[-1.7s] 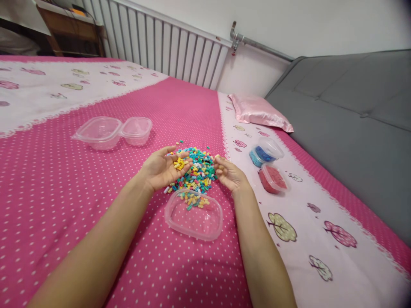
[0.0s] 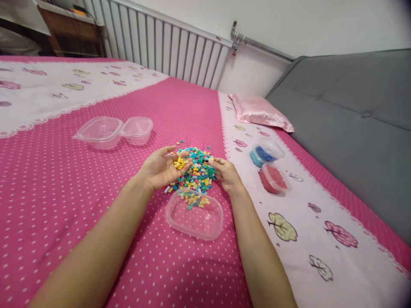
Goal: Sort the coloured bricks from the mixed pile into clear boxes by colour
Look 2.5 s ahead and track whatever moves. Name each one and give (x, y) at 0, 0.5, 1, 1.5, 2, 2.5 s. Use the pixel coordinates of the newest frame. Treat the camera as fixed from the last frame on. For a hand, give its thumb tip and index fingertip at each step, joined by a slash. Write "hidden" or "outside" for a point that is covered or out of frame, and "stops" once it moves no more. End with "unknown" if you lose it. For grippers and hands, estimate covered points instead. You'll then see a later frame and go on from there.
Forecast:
bunch of bright yellow bricks: (180, 163) (180, 162) (180, 163) (180, 163) (181, 163) (189, 167)
bunch of pale yellow bricks: hidden (226, 167) hidden hidden hidden (221, 158)
left hand: (178, 150)/(189, 151) (178, 150)/(189, 151) (177, 150)/(188, 151) (178, 150)/(188, 151) (178, 150)/(189, 152) (187, 153)/(196, 151)
right hand: (208, 162)/(211, 161) (229, 153)/(222, 153) (209, 173)/(208, 171) (205, 176)/(205, 176) (212, 160)/(213, 159) (231, 148)/(225, 145)

